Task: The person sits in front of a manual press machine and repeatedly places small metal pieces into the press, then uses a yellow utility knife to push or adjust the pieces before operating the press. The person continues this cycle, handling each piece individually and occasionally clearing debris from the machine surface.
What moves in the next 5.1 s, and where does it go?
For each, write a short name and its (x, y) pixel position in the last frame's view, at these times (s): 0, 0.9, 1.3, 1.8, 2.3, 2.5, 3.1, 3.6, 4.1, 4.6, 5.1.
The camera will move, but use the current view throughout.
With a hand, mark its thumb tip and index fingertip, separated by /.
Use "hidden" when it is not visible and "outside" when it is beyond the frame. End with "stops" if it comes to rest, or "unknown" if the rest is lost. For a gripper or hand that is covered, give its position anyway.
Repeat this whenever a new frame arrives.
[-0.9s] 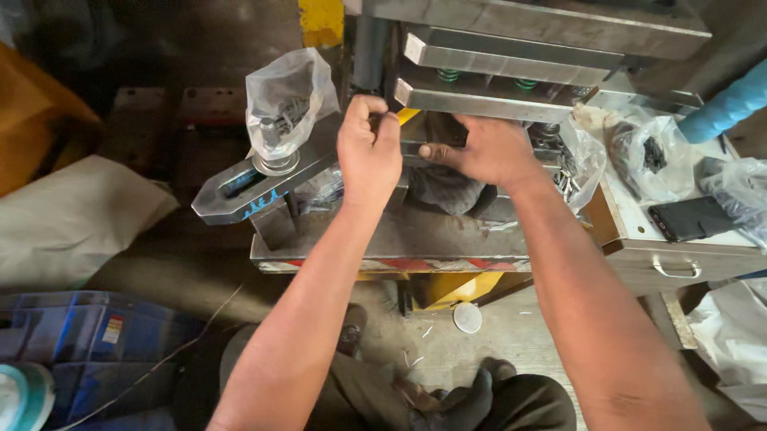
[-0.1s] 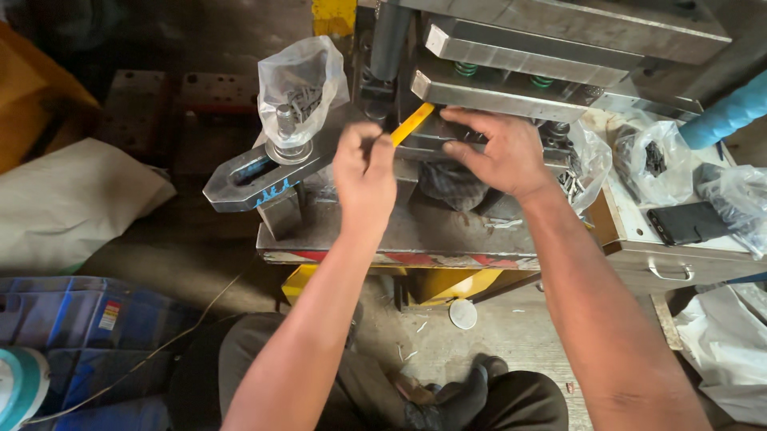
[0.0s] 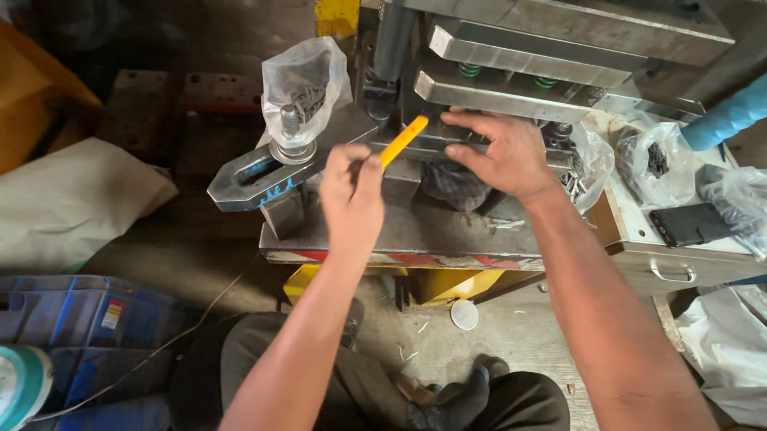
yellow utility knife: (399, 144) (385, 196) stops
left hand: (375, 161)/(371, 159) (359, 204)/(356, 205) (360, 203)/(357, 206) stops
right hand: (449, 154)/(448, 116) (462, 138)/(461, 134) (444, 134)/(456, 104) (433, 124)/(456, 92) (436, 115)/(452, 91) (426, 131)/(451, 86) (426, 137)/(454, 91) (439, 140)/(462, 86) (442, 140)/(462, 90) (449, 151)/(464, 89) (470, 117)/(491, 90)

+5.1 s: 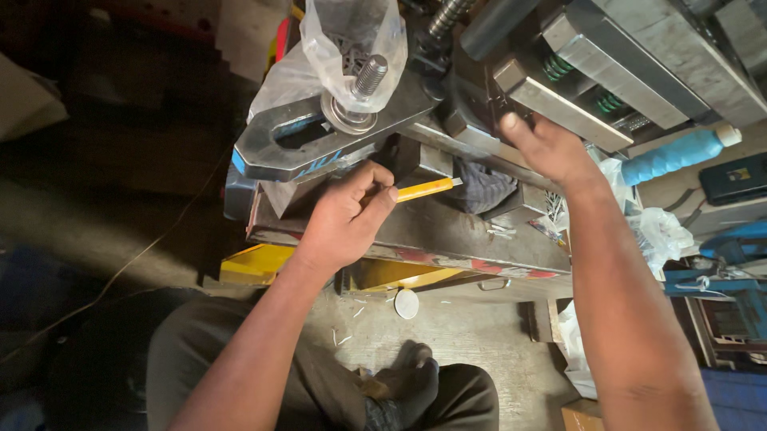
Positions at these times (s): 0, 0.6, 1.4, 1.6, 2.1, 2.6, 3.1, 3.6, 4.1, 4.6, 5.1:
yellow utility knife: (419, 190) (419, 191) (420, 192) (418, 193) (417, 197) (412, 197) (414, 197) (476, 122) (480, 123) (497, 125) (408, 185)
left hand: (394, 193)/(390, 191) (394, 195)/(390, 193) (394, 196)/(390, 196) (391, 199)/(387, 200) (388, 202)/(384, 204) (383, 203)/(381, 203) (385, 203)/(383, 204) (453, 125)/(451, 123) (456, 133)/(457, 132) (474, 150)/(481, 141) (377, 198)/(374, 193)
right hand: (506, 122)/(520, 98) (500, 117)/(509, 92) (490, 128)/(499, 91) (479, 143)/(497, 91) (469, 153)/(498, 97) (498, 117)/(497, 104) (490, 95)/(484, 102) (500, 96)/(497, 86) (495, 103)/(495, 93) (494, 98)/(498, 89) (502, 96)/(500, 93)

